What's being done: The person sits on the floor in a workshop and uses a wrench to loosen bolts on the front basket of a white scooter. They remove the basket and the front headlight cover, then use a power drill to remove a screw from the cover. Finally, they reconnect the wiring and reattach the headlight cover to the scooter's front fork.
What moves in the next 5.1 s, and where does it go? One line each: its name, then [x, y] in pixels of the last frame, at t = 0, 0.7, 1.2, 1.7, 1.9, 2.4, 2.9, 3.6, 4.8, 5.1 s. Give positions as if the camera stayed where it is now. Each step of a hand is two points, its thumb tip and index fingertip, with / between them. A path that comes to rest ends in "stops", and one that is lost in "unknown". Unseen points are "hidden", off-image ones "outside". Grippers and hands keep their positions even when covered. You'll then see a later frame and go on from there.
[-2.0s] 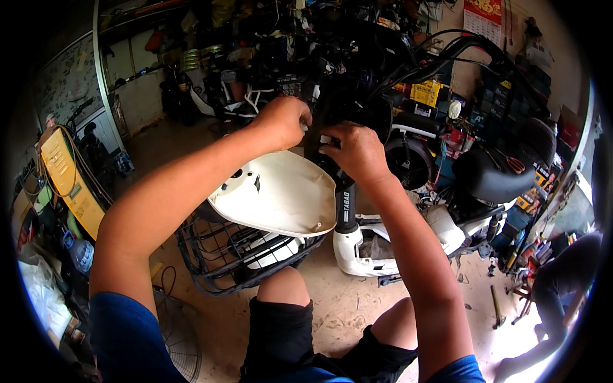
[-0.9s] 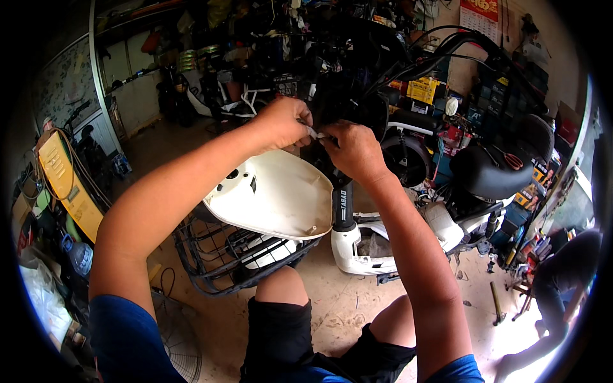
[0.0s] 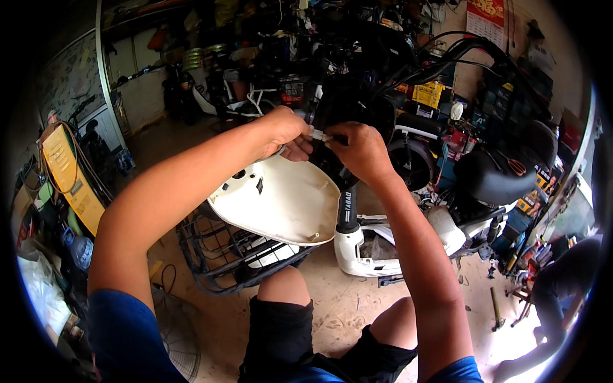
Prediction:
white cover with round black headlight: [273, 198] [273, 198] [273, 198] [273, 198] [273, 198] [264, 137] [336, 113] [345, 114] [352, 103] [363, 94]
left hand: [314, 130]/[309, 140] [324, 140]/[316, 148] [328, 144]/[322, 154] [306, 114]/[299, 119] [256, 105]/[254, 107] [189, 115]/[214, 115] [332, 158]/[316, 113] [333, 147]/[309, 103] [332, 143]/[280, 83] [341, 137]/[286, 74]
right hand: [331, 144]/[331, 133] [333, 148]/[331, 131] [333, 150]/[329, 134] [334, 158]/[338, 130] [283, 244]/[286, 210] [295, 205]/[301, 189] [334, 171]/[330, 160] [330, 173]/[338, 183] [381, 108]/[380, 103] [381, 116]/[380, 110]

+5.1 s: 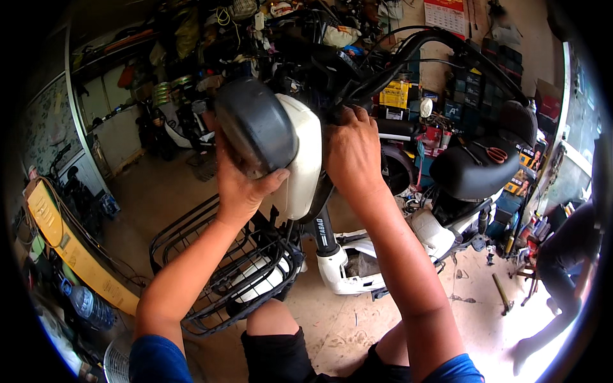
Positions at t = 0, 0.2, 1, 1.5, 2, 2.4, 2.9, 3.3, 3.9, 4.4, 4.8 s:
white cover with round black headlight: [278, 144] [285, 145] [294, 148] [293, 148] [299, 146] [298, 154] [294, 154] [283, 151] [272, 144] [249, 135] [249, 139]
left hand: [288, 175]/[227, 115] [297, 167]/[238, 112] [305, 172]/[244, 116] [299, 178]/[241, 122] [305, 179]/[245, 117] [305, 188]/[245, 125] [300, 191]/[239, 129] [289, 188]/[229, 130] [276, 176]/[226, 128] [253, 161]/[198, 118] [254, 166]/[204, 122]
right hand: [333, 140]/[332, 133] [336, 149]/[333, 141] [336, 121]/[338, 115] [328, 116]/[332, 113] [329, 110]/[329, 112] [345, 131]/[342, 119] [341, 146]/[343, 128] [344, 147]/[344, 128] [337, 153]/[339, 136] [326, 158]/[329, 140] [325, 156]/[331, 135]

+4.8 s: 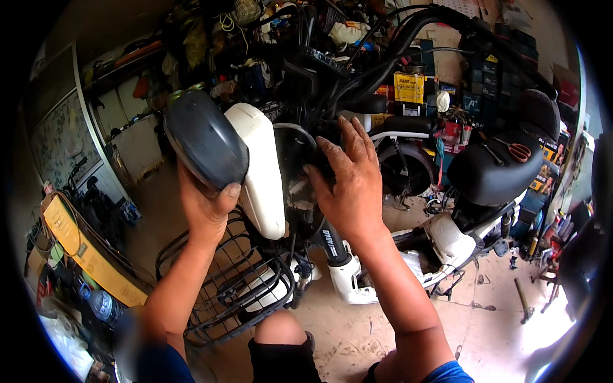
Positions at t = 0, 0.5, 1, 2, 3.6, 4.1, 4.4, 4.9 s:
white cover with round black headlight: [232, 158] [258, 162] [274, 161] [283, 158] [278, 151] [271, 141] [278, 140] [277, 139]
scooter handlebar and front fork assembly: [323, 110] [323, 110] [323, 110] [323, 110] [322, 108] [269, 113] [321, 114] [324, 118]
left hand: [239, 186]/[194, 140] [269, 194]/[209, 136] [287, 196]/[219, 136] [298, 192]/[231, 136] [288, 178]/[244, 125] [267, 158]/[268, 135] [273, 162]/[274, 136] [271, 169]/[276, 145]
right hand: [321, 168]/[326, 145] [333, 171]/[327, 139] [335, 173]/[331, 147] [337, 171]/[342, 137] unknown

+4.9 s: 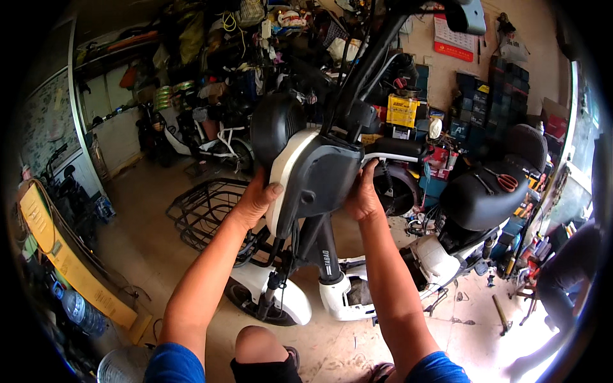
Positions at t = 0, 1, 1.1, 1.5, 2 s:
left hand: [280, 187]/[279, 160] [265, 169]/[284, 167] [265, 168]/[283, 165] [263, 172]/[284, 168] [263, 182]/[282, 177]
right hand: [377, 160]/[334, 156] [352, 176]/[334, 172] [351, 174]/[333, 172] [354, 175]/[333, 169] [359, 176]/[340, 165]

